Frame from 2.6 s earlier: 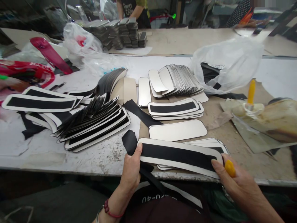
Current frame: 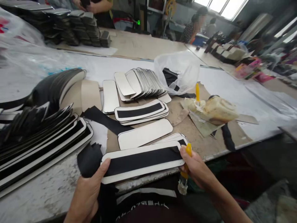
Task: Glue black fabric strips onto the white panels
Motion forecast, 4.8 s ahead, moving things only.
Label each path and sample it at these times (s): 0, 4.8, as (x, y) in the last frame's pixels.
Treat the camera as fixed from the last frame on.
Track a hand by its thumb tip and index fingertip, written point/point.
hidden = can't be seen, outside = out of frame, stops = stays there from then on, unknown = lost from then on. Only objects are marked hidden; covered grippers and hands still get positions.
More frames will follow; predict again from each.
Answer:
yellow-handled glue brush: (186, 167) (223, 108)
white panel with black strip: (144, 161) (152, 151)
right hand: (179, 147)/(181, 160) (227, 101)/(221, 106)

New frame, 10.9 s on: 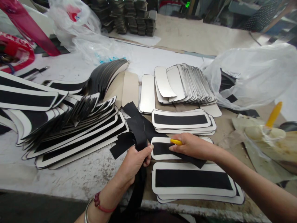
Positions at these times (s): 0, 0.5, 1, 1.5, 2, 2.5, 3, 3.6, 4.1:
yellow-handled glue brush: (182, 143) (183, 144) (202, 146) (233, 151) (231, 147) (250, 155) (239, 152) (282, 185) (290, 212)
bunch of black fabric strips: (137, 136) (138, 136) (141, 137) (142, 138) (142, 138) (144, 137) (141, 140) (130, 151) (127, 159)
white panel: (181, 149) (181, 149) (181, 149) (181, 149) (181, 149) (181, 149) (185, 148) (188, 155) (190, 168)
black fabric strip: (179, 152) (180, 152) (180, 150) (181, 148) (180, 148) (182, 149) (185, 148) (189, 156) (191, 168)
left hand: (154, 145)/(151, 152) (157, 147)/(152, 151) (157, 147)/(152, 155) (160, 148)/(152, 161) (160, 147)/(152, 157) (161, 149)/(153, 159) (159, 148)/(151, 147) (146, 155)/(140, 159) (147, 162)/(141, 152)
right hand: (171, 148)/(178, 150) (172, 148)/(177, 149) (189, 149)/(195, 152) (208, 144)/(211, 146) (205, 144)/(208, 144) (222, 140)/(224, 145) (222, 144)/(221, 151) (248, 158)/(260, 171) (253, 181)/(251, 192)

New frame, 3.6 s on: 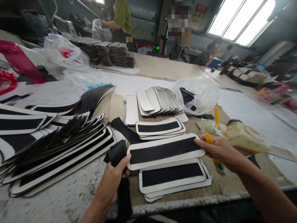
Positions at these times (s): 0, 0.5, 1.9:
yellow-handled glue brush: (213, 152) (219, 167) (221, 152)
bunch of black fabric strips: (118, 155) (116, 161) (125, 153)
white panel: (166, 151) (167, 160) (175, 178)
black fabric strip: (166, 151) (167, 160) (175, 178)
left hand: (132, 154)/(127, 161) (133, 159)/(129, 155) (142, 155)/(138, 160)
right hand: (196, 140)/(206, 148) (200, 154)/(204, 164) (222, 144)/(207, 145)

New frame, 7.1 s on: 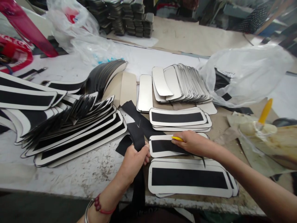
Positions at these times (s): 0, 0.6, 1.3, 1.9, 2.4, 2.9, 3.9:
yellow-handled glue brush: (184, 140) (192, 142) (220, 142) (224, 139) (228, 141) (249, 157) (272, 219)
bunch of black fabric strips: (135, 138) (137, 136) (136, 139) (136, 137) (133, 139) (123, 145) (131, 164)
white panel: (178, 146) (178, 146) (178, 146) (178, 146) (174, 145) (181, 147) (189, 180)
black fabric strip: (176, 147) (176, 148) (174, 145) (174, 145) (173, 145) (182, 149) (192, 185)
left hand: (151, 143)/(150, 150) (153, 145)/(148, 149) (154, 146)/(147, 149) (153, 145)/(147, 150) (150, 146)/(144, 148) (142, 151)/(138, 153) (149, 173)/(141, 182)
right hand: (173, 140)/(179, 147) (182, 144)/(187, 147) (198, 139)/(202, 141) (200, 136)/(204, 137) (214, 136)/(216, 142) (220, 144)/(224, 150) (252, 183)/(250, 195)

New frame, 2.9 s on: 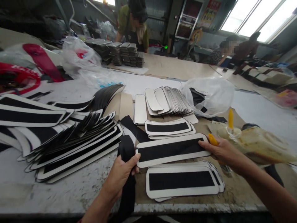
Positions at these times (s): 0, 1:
yellow-handled glue brush: (218, 149) (240, 193)
bunch of black fabric strips: (126, 151) (134, 165)
white panel: (173, 149) (182, 177)
black fabric strip: (173, 149) (183, 177)
left hand: (142, 153)/(138, 157) (148, 171)/(142, 182)
right hand: (199, 142)/(204, 148) (222, 167)/(226, 180)

